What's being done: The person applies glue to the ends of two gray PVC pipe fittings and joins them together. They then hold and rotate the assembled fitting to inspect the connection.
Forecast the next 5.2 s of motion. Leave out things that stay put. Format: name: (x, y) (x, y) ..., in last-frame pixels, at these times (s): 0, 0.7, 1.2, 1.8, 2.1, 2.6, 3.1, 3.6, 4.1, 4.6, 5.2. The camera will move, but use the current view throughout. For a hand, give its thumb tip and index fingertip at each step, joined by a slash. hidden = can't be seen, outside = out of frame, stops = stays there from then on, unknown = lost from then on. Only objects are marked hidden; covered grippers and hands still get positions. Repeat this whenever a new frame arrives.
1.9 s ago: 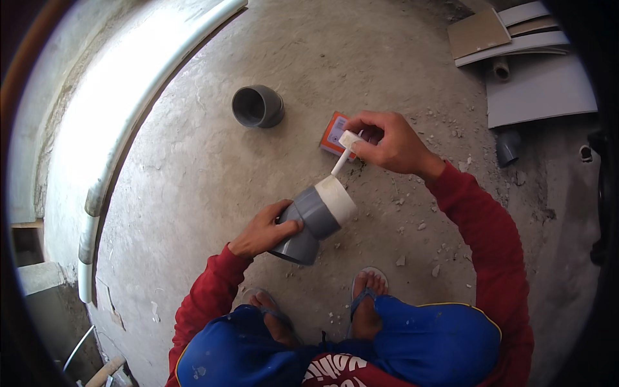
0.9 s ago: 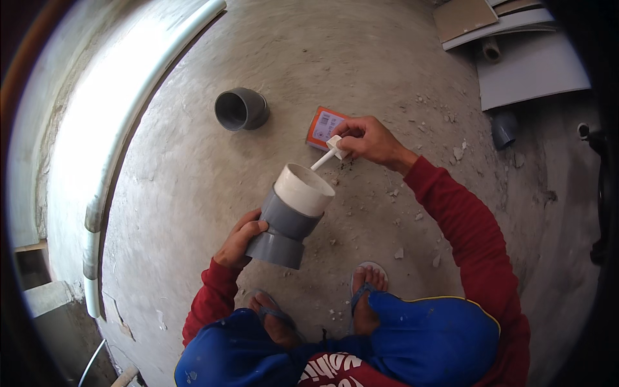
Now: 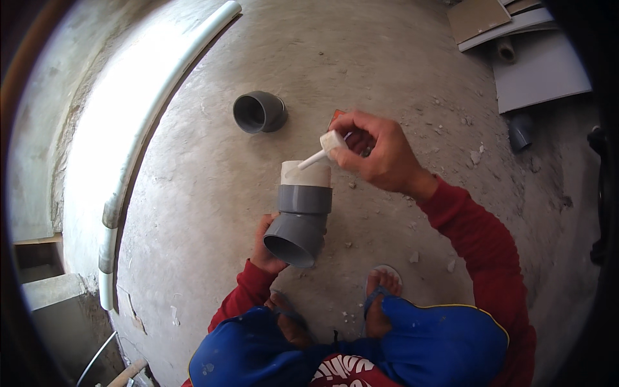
gray PVC elbow with white pipe stub: (301, 212) (301, 209) (290, 209) (295, 209) (308, 209) (296, 204) (295, 201) (299, 207) (295, 204) (251, 194) (238, 206)
white glue cap with brush: (326, 150) (328, 160) (357, 161) (365, 150) (332, 168) (347, 166) (342, 163) (322, 133) (334, 130) (360, 136) (366, 140)
left hand: (272, 213)/(309, 210) (273, 209)/(315, 207) (263, 211)/(314, 206) (267, 210)/(310, 206) (280, 210)/(306, 210) (285, 211)/(292, 203) (290, 215)/(277, 194) (296, 233)/(278, 191) (292, 237)/(266, 191) (262, 218)/(231, 195) (256, 222)/(219, 218)
right hand: (336, 151)/(336, 134) (341, 170)/(336, 144) (369, 173)/(368, 148) (380, 163)/(380, 136) (350, 179)/(339, 156) (363, 178)/(347, 152) (366, 167)/(339, 146) (332, 135)/(320, 117) (346, 130)/(334, 118) (375, 132)/(364, 120) (386, 138)/(376, 123)

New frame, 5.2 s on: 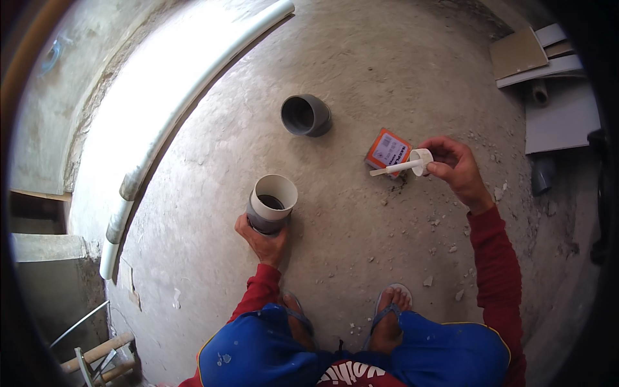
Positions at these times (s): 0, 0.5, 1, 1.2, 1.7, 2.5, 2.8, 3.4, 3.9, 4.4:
gray PVC elbow with white pipe stub: (271, 204) (286, 206) stops
plain gray PVC elbow: (306, 115) (306, 115) (306, 115) (306, 115) (311, 108) (342, 129) (337, 95) (344, 140) (346, 144) (360, 147)
white glue cap with brush: (410, 164) (446, 169) (428, 180) (427, 178) (412, 175) (406, 172) (409, 169) (410, 170) (430, 171) (409, 174)
left hand: (283, 223)/(247, 212) (279, 243)/(241, 223) (304, 107)/(295, 77) (321, 112)/(295, 92) (312, 97)/(292, 102) (326, 114)/(334, 130) (359, 124)/(316, 84) (342, 140)/(345, 134) (328, 131)/(347, 132) (349, 137)/(361, 137)
right hand: (429, 165)/(421, 149) (458, 175)/(455, 162) (432, 185)/(438, 177) (433, 185)/(438, 176) (412, 182)/(419, 171) (407, 179)/(413, 164) (409, 177)/(414, 163) (412, 176)/(417, 163) (437, 173)/(439, 166) (418, 178)/(423, 159)

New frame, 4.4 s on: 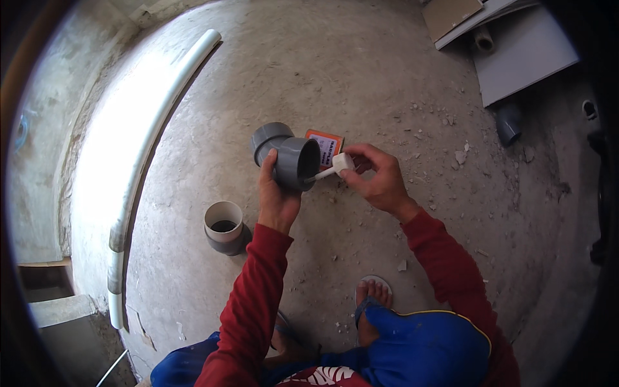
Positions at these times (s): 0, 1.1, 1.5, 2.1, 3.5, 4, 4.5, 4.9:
plain gray PVC elbow: (286, 156) (287, 160) (292, 163) (277, 162) (322, 190) (313, 195) (309, 190) (312, 187)
white glue cap with brush: (338, 167) (360, 163) (361, 139) (360, 165) (358, 164) (351, 169) (344, 167) (343, 161)
left hand: (270, 150)/(289, 145) (261, 159)/(287, 147) (265, 161)/(292, 150) (253, 162)/(279, 152) (302, 199)/(324, 184) (290, 197)/(314, 186) (284, 189)/(308, 178) (285, 187)/(310, 175)
right hand: (347, 169)/(349, 148) (367, 166)/(372, 153) (368, 142)/(375, 133) (362, 170)/(370, 159) (365, 169)/(366, 150) (358, 180)/(355, 159) (352, 180)/(347, 160) (351, 175)/(347, 155)

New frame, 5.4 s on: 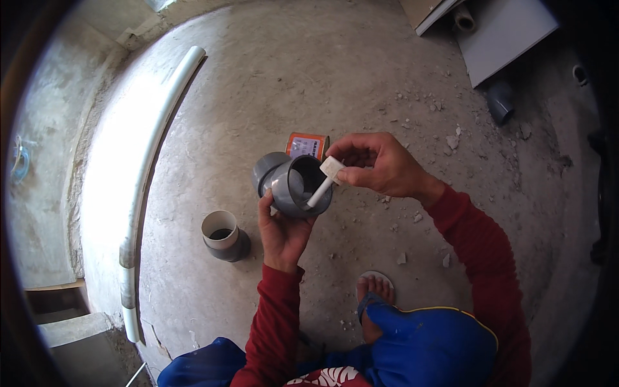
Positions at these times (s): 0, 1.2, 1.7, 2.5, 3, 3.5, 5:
plain gray PVC elbow: (293, 184) (271, 184) (275, 184) (290, 190) (300, 181) (288, 183) (292, 175)
white glue cap with brush: (329, 175) (336, 160) (337, 158) (355, 158) (345, 165) (344, 176) (342, 146)
left hand: (265, 193)/(292, 174) (250, 192)/(269, 174) (256, 191)/(270, 175) (275, 200)/(282, 183) (291, 196)/(291, 179) (283, 206)/(280, 175) (274, 190)/(285, 168)
right hand: (340, 177)/(328, 155) (336, 166)/(339, 153) (338, 165)/(338, 150) (359, 156)/(361, 151) (356, 165)/(358, 152) (349, 185)/(348, 160) (354, 159)/(348, 133)

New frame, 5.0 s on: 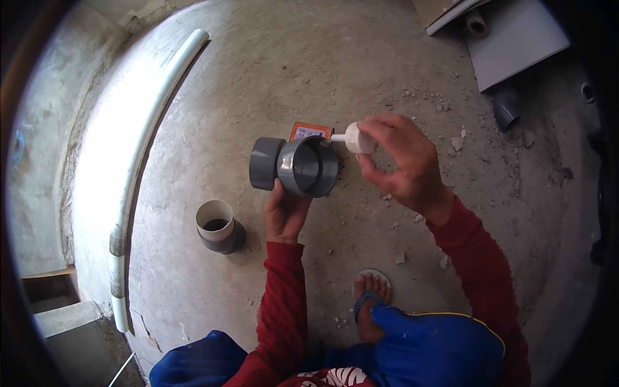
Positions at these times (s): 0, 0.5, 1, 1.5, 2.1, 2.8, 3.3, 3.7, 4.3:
plain gray PVC elbow: (294, 166) (303, 163) (304, 161) (302, 159) (294, 148) (286, 137) (276, 167) (296, 189) (291, 175)
white glue cap with brush: (354, 138) (353, 139) (350, 161) (367, 145) (357, 154) (341, 153) (354, 149) (367, 147) (323, 172)
left hand: (274, 181)/(287, 158) (278, 170)/(297, 160) (280, 168)/(299, 156) (280, 168)/(293, 153) unknown
right hand: (364, 154)/(362, 125) (363, 152)/(360, 124) (360, 164)/(354, 141) (372, 154)/(367, 128) (359, 160)/(366, 146) (343, 160)/(345, 145) (360, 151)/(363, 142) (376, 140)/(377, 145) (335, 170)/(335, 155)

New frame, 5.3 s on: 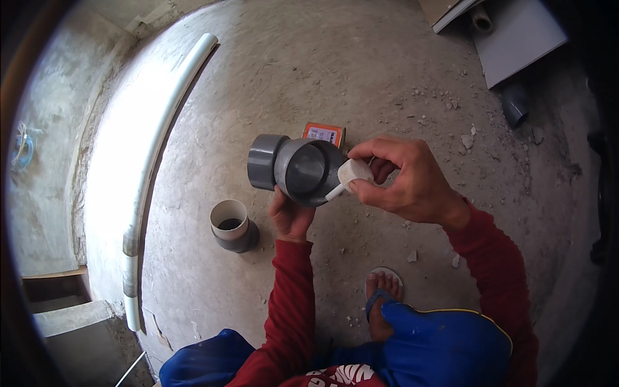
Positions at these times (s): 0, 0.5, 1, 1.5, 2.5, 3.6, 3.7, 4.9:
plain gray PVC elbow: (296, 170) (291, 169) (303, 164) stops
white glue cap with brush: (351, 178) (359, 181) (360, 142) (354, 140) (363, 134) (353, 143) (354, 143) (366, 144)
left hand: (272, 190)/(287, 162) (275, 197)/(276, 161) (280, 181)/(291, 157) (285, 174)/(294, 154) (286, 172)/(292, 150) (287, 172)/(296, 156) (288, 173)/(296, 158) (289, 172)/(290, 153)
right hand: (357, 185)/(352, 156) (362, 192)/(365, 162) (365, 162)/(370, 131) (366, 158)/(360, 133) (372, 139)/(375, 122) (367, 156)/(358, 134) (367, 157)/(358, 136) (368, 156)/(367, 130)

